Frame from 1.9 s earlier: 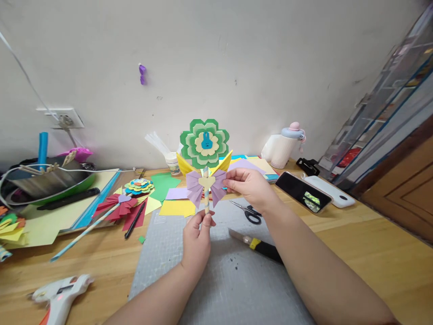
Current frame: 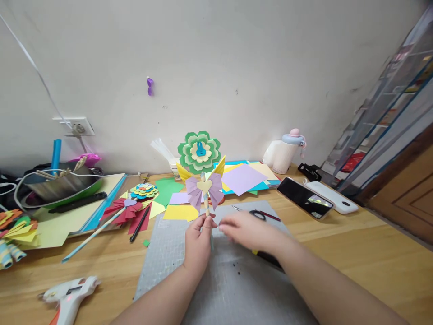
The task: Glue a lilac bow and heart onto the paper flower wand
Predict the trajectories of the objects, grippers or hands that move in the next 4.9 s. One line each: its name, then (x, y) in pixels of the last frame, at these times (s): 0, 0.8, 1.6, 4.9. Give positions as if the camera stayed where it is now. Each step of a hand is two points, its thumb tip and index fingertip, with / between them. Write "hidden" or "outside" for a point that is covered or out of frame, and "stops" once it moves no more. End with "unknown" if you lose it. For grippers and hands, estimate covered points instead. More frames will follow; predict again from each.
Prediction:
green paper flower wand with lilac bow and yellow wings: (204, 187) (205, 198) (198, 204) (214, 200)
left hand: (210, 217)/(215, 222) (199, 200)/(199, 193) (204, 204)/(203, 202) unknown
right hand: (219, 226)/(223, 233) (205, 268)/(208, 268) (205, 279)/(207, 276) (223, 231)/(218, 242)

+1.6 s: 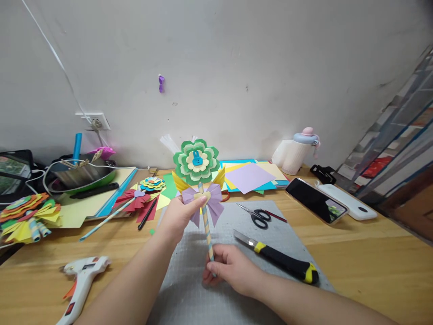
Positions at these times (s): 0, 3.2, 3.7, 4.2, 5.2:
green paper flower wand with lilac bow and yellow wings: (202, 197) (218, 195) (214, 191) (212, 199) (198, 212)
right hand: (205, 268)/(208, 267) (225, 225)/(220, 235) (224, 222)/(219, 230) (222, 229)/(222, 230) (221, 240)/(222, 246)

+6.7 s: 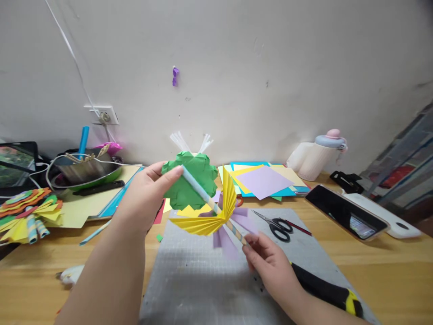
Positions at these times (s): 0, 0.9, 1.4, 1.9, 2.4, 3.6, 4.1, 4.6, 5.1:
green paper flower wand with lilac bow and yellow wings: (220, 214) (233, 198) (233, 200) (233, 198) (243, 193) stops
left hand: (182, 167)/(185, 168) (238, 196)/(238, 195) (239, 197)/(237, 195) (241, 197)/(237, 195) (230, 192)/(224, 196) (235, 194)/(233, 195) (237, 194)/(234, 195) (232, 191)/(227, 193) (229, 189)/(223, 190)
right hand: (243, 244)/(242, 246) (243, 238)/(235, 246) (242, 241)/(235, 250) (243, 239)/(236, 248) (248, 233)/(239, 239) stops

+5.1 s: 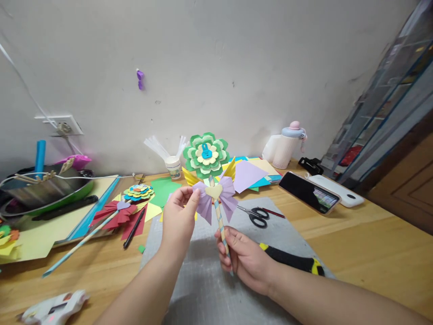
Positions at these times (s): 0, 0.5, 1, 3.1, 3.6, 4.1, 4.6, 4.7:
green paper flower wand with lilac bow and yellow wings: (214, 192) (215, 192) (218, 190) (222, 189) (219, 188) (212, 191) (207, 189) (207, 189)
left hand: (201, 190)/(198, 192) (190, 185)/(184, 187) (197, 190)/(194, 199) unknown
right hand: (224, 228)/(217, 236) (225, 229)/(218, 237) (226, 227)/(220, 234) (226, 223)/(218, 225) (225, 225)/(216, 226) (222, 231)/(214, 232) (222, 227)/(219, 237) (222, 227)/(216, 234)

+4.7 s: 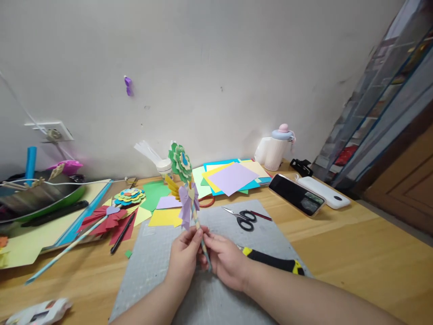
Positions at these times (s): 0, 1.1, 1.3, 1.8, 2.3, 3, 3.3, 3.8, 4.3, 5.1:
green paper flower wand with lilac bow and yellow wings: (191, 195) (189, 203) (189, 203) (189, 203) (193, 197) (197, 196) (194, 199) (191, 198) (202, 194) (196, 198)
left hand: (205, 229)/(206, 232) (195, 223)/(201, 230) (195, 223)/(201, 229) (193, 222)/(200, 226) (177, 210)/(171, 208) (187, 196)/(186, 196) (187, 195)/(186, 200) (183, 195)/(184, 201) (197, 201)/(195, 205) (196, 202)/(196, 210)
right hand: (202, 233)/(198, 239) (192, 256)/(193, 247) (192, 255)/(194, 249) (190, 261)/(189, 267) (194, 249)/(193, 251) (197, 246)/(194, 250) (192, 253)/(193, 253) (192, 254)/(193, 255) (197, 249)/(197, 250) (194, 253)/(196, 258)

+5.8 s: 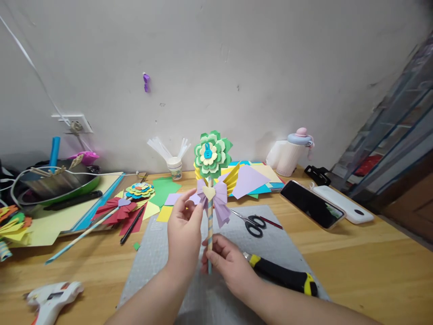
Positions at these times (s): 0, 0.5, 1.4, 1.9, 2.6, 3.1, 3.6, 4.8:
green paper flower wand with lilac bow and yellow wings: (210, 193) (214, 196) (212, 189) (219, 188) (210, 190) (209, 191) (206, 186) (204, 196)
black and yellow utility knife: (275, 272) (275, 272) (275, 272) (275, 272) (275, 272) (275, 272) (275, 272) (284, 266)
left hand: (203, 203)/(197, 193) (212, 225)/(211, 200) (183, 205)/(186, 204) (153, 204)/(151, 200) (174, 204)/(175, 202) (183, 205)/(185, 203) (190, 206)/(194, 208) (211, 234)/(211, 233)
right hand: (205, 252)/(205, 251) (209, 246)/(203, 247) (210, 238)/(205, 237) (214, 238)/(209, 231) (213, 245)/(206, 236) (211, 248)/(211, 243) (215, 237)/(208, 234) (290, 276)/(278, 260)

